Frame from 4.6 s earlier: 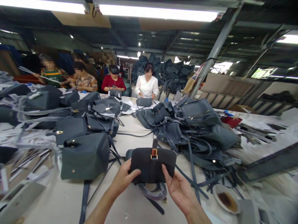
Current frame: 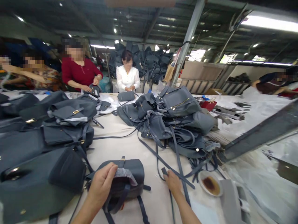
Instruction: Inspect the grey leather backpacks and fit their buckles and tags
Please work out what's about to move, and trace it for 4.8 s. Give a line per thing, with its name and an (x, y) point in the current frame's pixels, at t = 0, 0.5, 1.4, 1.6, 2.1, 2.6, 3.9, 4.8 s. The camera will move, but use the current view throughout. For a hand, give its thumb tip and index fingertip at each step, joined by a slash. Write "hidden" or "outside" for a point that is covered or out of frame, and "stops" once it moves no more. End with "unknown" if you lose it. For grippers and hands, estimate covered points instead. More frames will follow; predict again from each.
grey leather tag with loop: (169, 187) (121, 202) (112, 195) (110, 192) (114, 194) (114, 197) (114, 192) (114, 206)
left hand: (116, 166)/(112, 180) (115, 172)/(118, 180) (107, 192)/(111, 184) (109, 196)/(105, 193) (118, 201)/(114, 198) (115, 212)/(118, 196) (120, 199)/(119, 189) (106, 199)/(113, 202)
right hand: (166, 175)/(166, 174) (119, 216)/(120, 211) (114, 197)/(116, 195) (114, 207)/(114, 191) (113, 190)/(118, 182) (115, 203)/(119, 188) (117, 197)/(123, 187) (112, 212)/(120, 204)

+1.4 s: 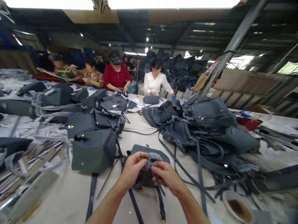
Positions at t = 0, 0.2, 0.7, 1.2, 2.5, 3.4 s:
grey leather tag with loop: (149, 166) (148, 163) (148, 167) (149, 169) (149, 165) (148, 174)
left hand: (147, 161)/(148, 158) (148, 165)/(144, 162) (151, 173)/(147, 170) (150, 178)/(151, 169) (154, 170)/(152, 165) (143, 168)/(147, 172)
right hand: (151, 167)/(150, 168) (151, 173)/(149, 165) (149, 163)/(150, 161) (150, 172)/(151, 165) (153, 167)/(155, 164) (148, 176)/(153, 175)

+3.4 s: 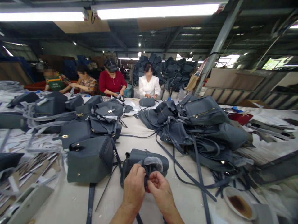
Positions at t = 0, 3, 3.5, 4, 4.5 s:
grey leather tag with loop: (146, 179) hidden hidden hidden (149, 197)
white tissue wrapping sheet: hidden outside outside outside (158, 209)
right hand: (146, 181)/(151, 179) (233, 201)/(235, 200) outside outside (160, 205)/(157, 195)

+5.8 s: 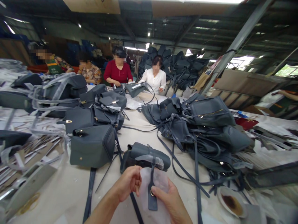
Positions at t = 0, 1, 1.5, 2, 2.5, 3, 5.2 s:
grey leather tag with loop: (152, 195) (159, 175) (163, 170) (165, 170) (157, 174) (147, 177) hidden
white tissue wrapping sheet: (154, 194) (161, 176) (164, 169) (166, 169) (158, 175) (146, 178) hidden
left hand: (145, 174)/(147, 179) (159, 156)/(155, 160) (159, 155)/(158, 154) (159, 155)/(158, 153) (154, 158)/(153, 154) (149, 168)/(149, 161) unknown
right hand: (152, 187)/(153, 171) (161, 211)/(159, 190) (153, 194)/(167, 177) (170, 178)/(166, 176) (164, 188)/(159, 184) (156, 198)/(151, 181) outside

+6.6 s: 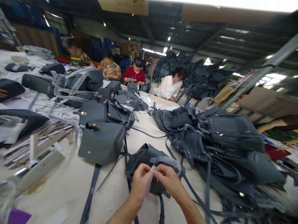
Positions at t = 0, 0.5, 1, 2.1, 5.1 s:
grey leather tag with loop: (149, 184) (145, 185) (143, 186) (145, 189) hidden
white tissue wrapping sheet: (149, 184) (145, 188) (142, 189) (144, 190) hidden
left hand: (154, 172)/(151, 173) (148, 171)/(142, 169) (148, 169)/(147, 171) (147, 178)/(146, 177) unknown
right hand: (154, 172)/(157, 177) (150, 172)/(153, 172) (148, 171)/(152, 171) (149, 171)/(150, 166) (207, 149)/(206, 147)

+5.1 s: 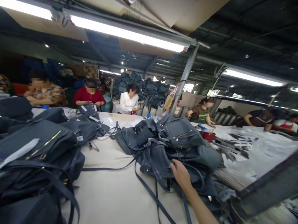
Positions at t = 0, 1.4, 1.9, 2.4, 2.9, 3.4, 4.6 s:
grey leather backpack: (156, 162) outside outside hidden hidden hidden hidden

